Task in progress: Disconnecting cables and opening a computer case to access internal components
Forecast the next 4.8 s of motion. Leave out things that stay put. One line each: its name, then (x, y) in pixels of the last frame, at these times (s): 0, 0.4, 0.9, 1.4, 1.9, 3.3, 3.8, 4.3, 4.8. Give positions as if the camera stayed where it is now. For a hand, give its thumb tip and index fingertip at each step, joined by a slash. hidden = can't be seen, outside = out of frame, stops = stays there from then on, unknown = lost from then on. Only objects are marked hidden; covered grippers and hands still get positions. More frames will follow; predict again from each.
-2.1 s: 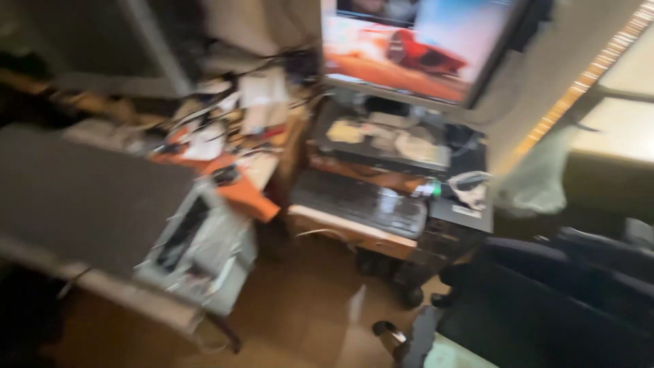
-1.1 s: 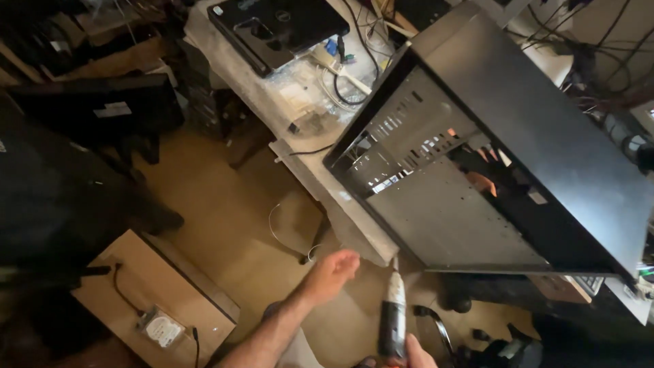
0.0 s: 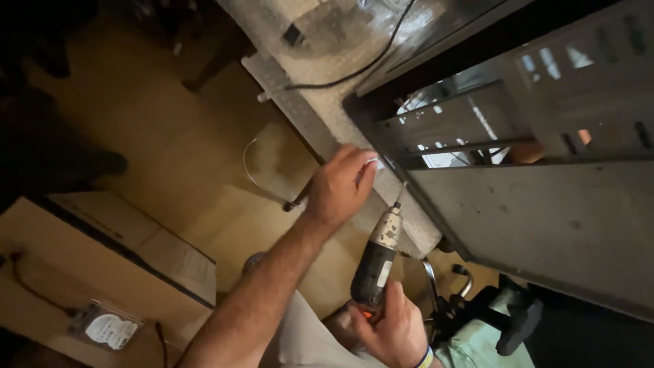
cordless electric screwdriver: (377, 261) (369, 244) (367, 229) (368, 226) (368, 227) (365, 220) (366, 227) (367, 233) (366, 241)
left hand: (373, 162)/(375, 158) (391, 198)/(393, 179) (397, 194)/(395, 172) (398, 191)/(398, 169) (400, 192)/(397, 170) (399, 190)/(393, 164) (396, 164)/(396, 160) (412, 164)/(408, 158) (411, 164)/(407, 167)
right hand: (353, 310)/(382, 294) (347, 290)/(377, 269) (337, 271)/(370, 247) (340, 267)/(372, 243) (340, 268)/(370, 253) (339, 257)/(365, 240) (338, 261)/(363, 244) (339, 264)/(360, 247) (342, 255)/(360, 245)

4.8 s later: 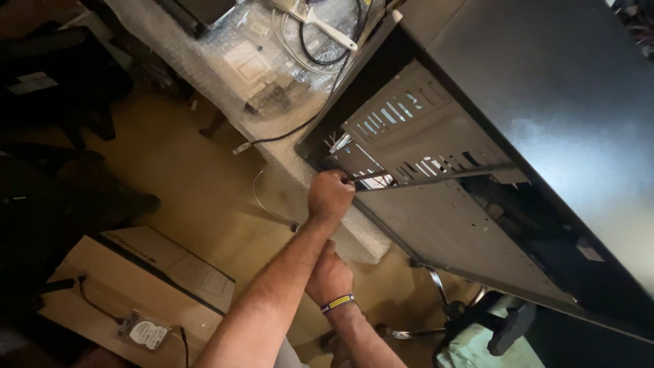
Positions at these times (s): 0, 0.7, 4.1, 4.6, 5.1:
right hand: (308, 259)/(325, 250) (301, 283)/(325, 272) outside (636, 96)/(635, 96) (648, 113)/(645, 109)

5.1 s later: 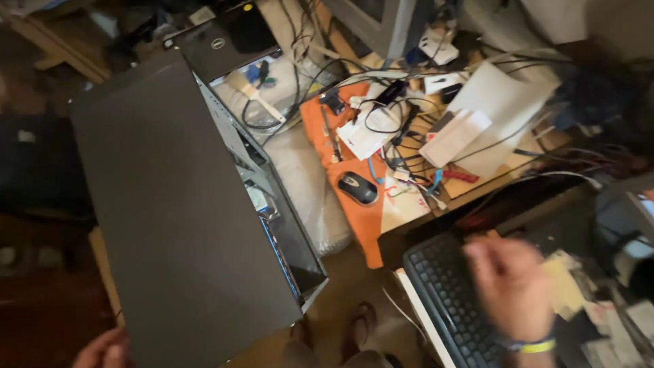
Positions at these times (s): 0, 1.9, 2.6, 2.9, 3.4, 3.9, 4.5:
3.5-inch hard drive with blue and white label: (261, 200) (260, 219) (295, 230) (307, 223) (298, 189) (293, 164) (291, 165)
right hand: (475, 248)/(478, 244) (278, 229)/(282, 228) (316, 240)/(321, 231) (329, 239)/(335, 229) (314, 207)/(320, 199) (312, 170)/(318, 166) (299, 203)/(308, 189)

